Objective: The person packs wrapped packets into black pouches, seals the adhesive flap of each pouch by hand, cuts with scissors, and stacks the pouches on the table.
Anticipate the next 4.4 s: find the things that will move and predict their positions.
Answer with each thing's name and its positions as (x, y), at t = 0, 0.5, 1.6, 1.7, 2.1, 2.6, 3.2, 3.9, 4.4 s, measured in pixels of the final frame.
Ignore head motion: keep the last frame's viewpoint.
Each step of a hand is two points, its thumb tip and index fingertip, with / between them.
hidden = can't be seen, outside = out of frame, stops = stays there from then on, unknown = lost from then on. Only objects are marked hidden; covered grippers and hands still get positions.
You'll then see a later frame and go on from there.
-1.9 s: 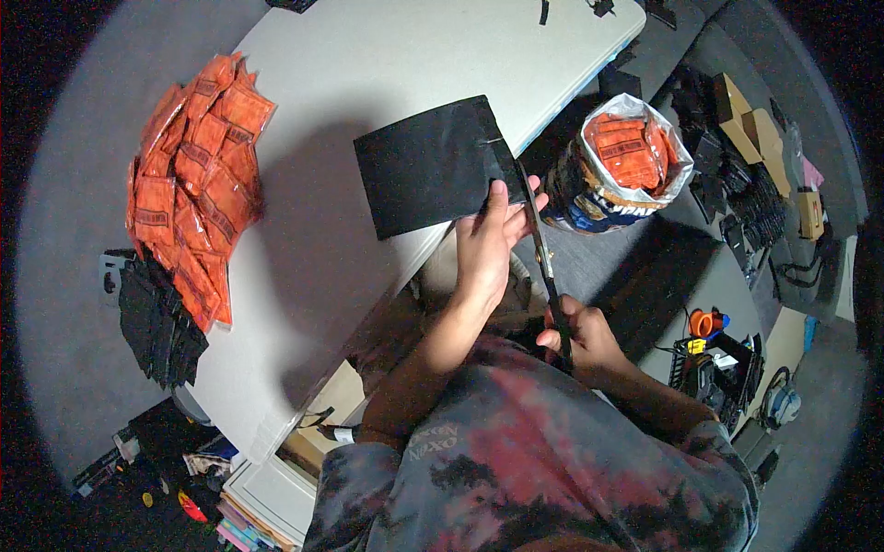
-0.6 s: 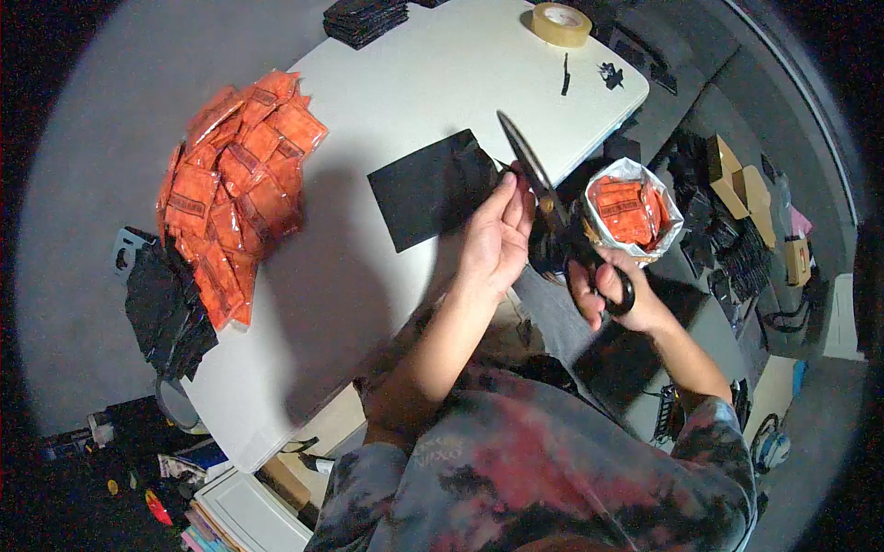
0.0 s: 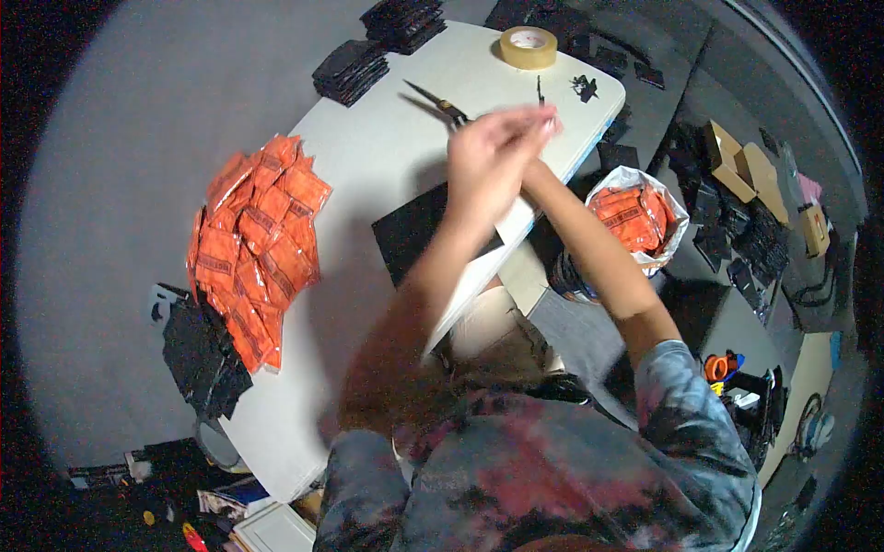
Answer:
large black scissors: (456, 116) (447, 111) (469, 100) (473, 92) (500, 68) (494, 71) stops
orange wrapped packet: hidden hidden hidden hidden (255, 178) (255, 178) (290, 155) (379, 187) (380, 193)
thin black plastic strip: (540, 133) (567, 84) hidden hidden hidden hidden hidden hidden hidden
thin black plastic strip: (540, 91) (563, 92) hidden hidden hidden hidden hidden hidden hidden
left hand: (546, 127)/(557, 115) (558, 84)/(566, 79) (311, 280)/(318, 264) (299, 297)/(306, 285) (307, 297)/(313, 288) stops
right hand: (472, 153)/(475, 131) (452, 145)/(469, 137) (477, 112)/(492, 104) (491, 96)/(500, 94) (500, 67)/(510, 66) (373, 110)/(363, 103) (310, 124)/(302, 111) (379, 208)/(364, 189) (382, 204)/(367, 184)

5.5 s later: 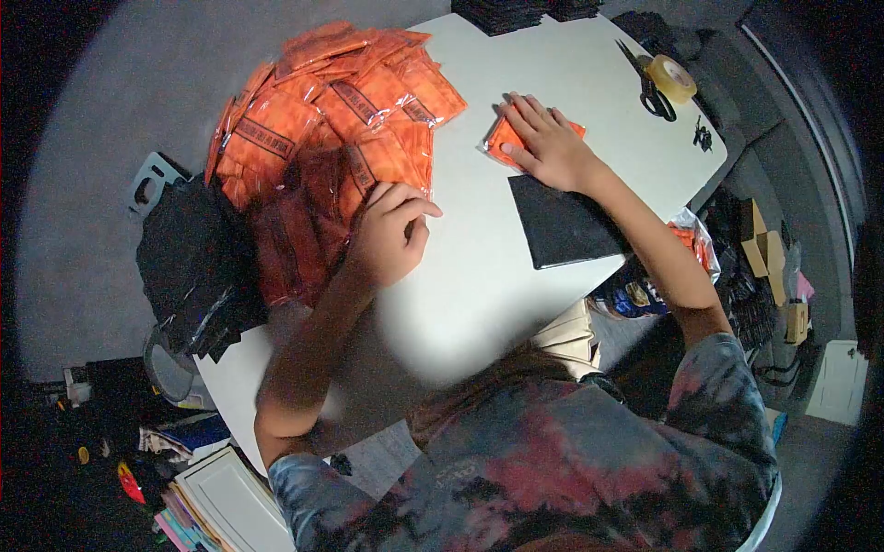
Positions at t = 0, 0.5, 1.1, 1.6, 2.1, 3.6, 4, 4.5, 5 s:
orange wrapped packet: (532, 141) (500, 190) (484, 209) (501, 188) (501, 182) (659, 215) (659, 223) (658, 226) (643, 239)
left hand: (419, 217)/(432, 213) (449, 242)/(454, 213) (467, 254)/(465, 229) (482, 206)/(476, 183) (466, 173)/(441, 154) (586, 209)/(588, 200) (585, 216)/(586, 204) (581, 200)/(583, 189) (582, 178)/(586, 169)
right hand: (506, 147)/(507, 104) (487, 216)/(456, 167) (523, 252)/(520, 216) (528, 196)/(524, 186) (525, 164)/(533, 170) (677, 242)/(680, 236) (675, 252)/(678, 246) (676, 256)/(680, 249) (657, 264)/(661, 256)

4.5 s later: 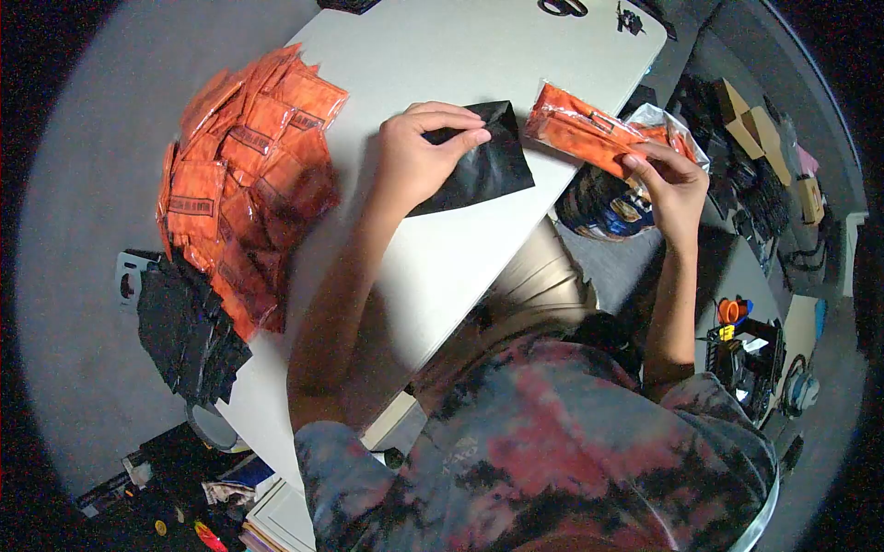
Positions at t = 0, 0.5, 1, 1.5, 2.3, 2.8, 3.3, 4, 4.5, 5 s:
black plastic pouch: (467, 160) (462, 150) (458, 158) (437, 155) (414, 155) (414, 84) (400, 100) (388, 61) (443, 128) (453, 120)
orange wrapped packet: (586, 131) (553, 153) (534, 142) (503, 123) hidden hidden hidden (407, 48) hidden hidden
left hand: (478, 137)/(477, 124) (460, 115)/(462, 103) (485, 128)/(488, 116) (469, 121)/(466, 110) (447, 113)/(426, 94) (403, 86)/(363, 34) (408, 108)/(340, 17) (388, 86)/(362, 58) (447, 121)/(424, 76) (466, 135)/(443, 86)
right hand: (626, 158)/(630, 149) (593, 175)/(597, 164) (548, 168)/(551, 151) (508, 140)/(506, 125) (491, 135)/(496, 132) (428, 24)/(431, 17) (418, 14)/(411, 8) (419, 52)/(396, 24) (410, 136)/(404, 71) (407, 152)/(405, 90)

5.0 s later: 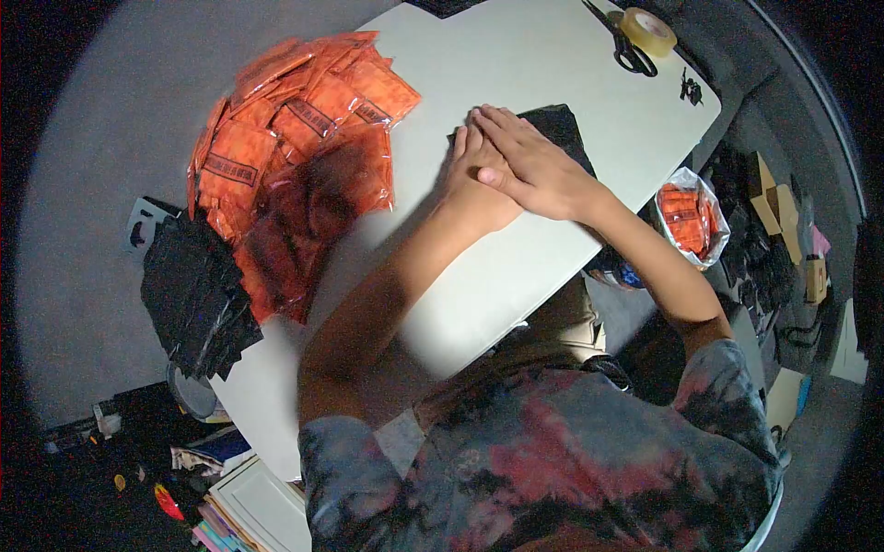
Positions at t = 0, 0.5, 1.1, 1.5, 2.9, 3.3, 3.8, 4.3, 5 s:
black plastic pouch: (528, 156) (518, 157) (528, 158) (527, 160) (517, 190) (509, 196) (514, 205) (517, 213) (517, 213)
left hand: (530, 171)/(518, 117) (526, 163)/(502, 112) (530, 161)/(498, 113) (526, 155)/(496, 88) (481, 147)/(454, 152) (475, 160)/(466, 151) (466, 175)/(455, 160) (455, 183)/(455, 177) (448, 192)/(462, 185)
right hand: (479, 176)/(485, 112) (506, 175)/(515, 108) (573, 114)/(591, 125) (554, 118)/(566, 128) (552, 151)/(564, 159) (542, 156)/(554, 156) (545, 170)/(539, 153) (564, 178)/(547, 165) (553, 185)/(549, 171)

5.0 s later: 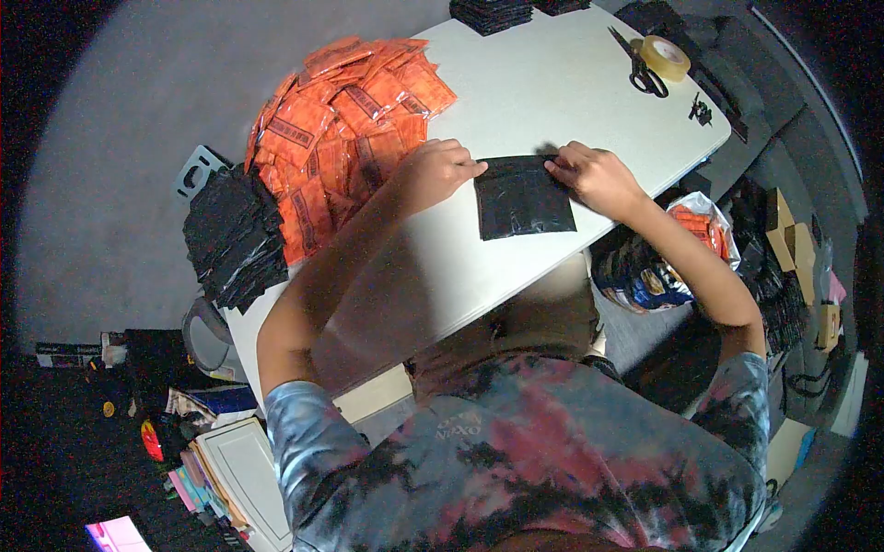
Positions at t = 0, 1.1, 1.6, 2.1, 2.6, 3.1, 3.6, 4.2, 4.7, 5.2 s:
piece of clear tape: hidden hidden hidden hidden hidden hidden (514, 296) (511, 299) (507, 214) (529, 153)
left hand: (469, 174)/(481, 169) (546, 152)/(521, 101) (556, 169)/(519, 131) (554, 173)/(522, 130) (500, 195)/(502, 161) (502, 213)/(499, 166) stops
right hand: (557, 175)/(555, 163) (511, 209)/(497, 170) (516, 209)/(498, 168) (521, 208)/(505, 167) (521, 194)/(516, 161) (540, 198)/(531, 162) (562, 295)/(547, 302) (518, 296)/(509, 301) (528, 224)/(530, 220) (545, 152)/(547, 159)

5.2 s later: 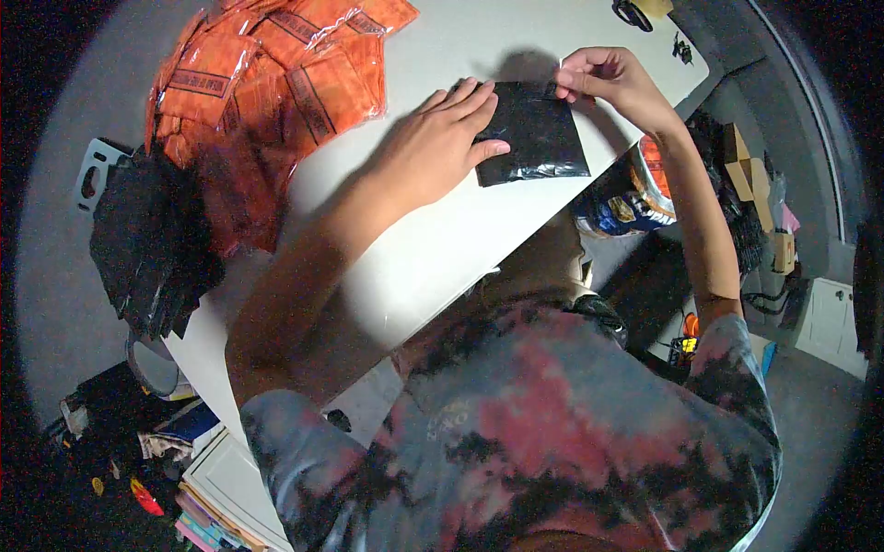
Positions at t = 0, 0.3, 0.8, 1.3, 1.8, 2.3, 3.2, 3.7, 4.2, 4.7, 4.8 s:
piece of clear tape: (539, 75) (527, 82) (522, 80) (523, 85) (517, 95) (517, 98) (516, 98) (515, 98) (514, 97) hidden hidden
left hand: (500, 148)/(489, 97) (502, 150)/(490, 94) (506, 142)/(489, 94) (501, 149)/(495, 107) (502, 152)/(496, 108) (504, 149)/(501, 111) (502, 153)/(507, 113) (501, 149)/(506, 116) (500, 146)/(506, 114) (461, 80)/(462, 49) (449, 73)/(451, 47)
right hand: (560, 75)/(556, 83) (551, 82)/(545, 77) (540, 79)/(538, 80) (538, 79)/(539, 89) (529, 88)/(539, 99) (528, 91)/(537, 102) (523, 93)/(535, 101) (542, 98)/(566, 102) (544, 115)/(531, 103) (527, 190)/(523, 148) (525, 185)/(523, 149)

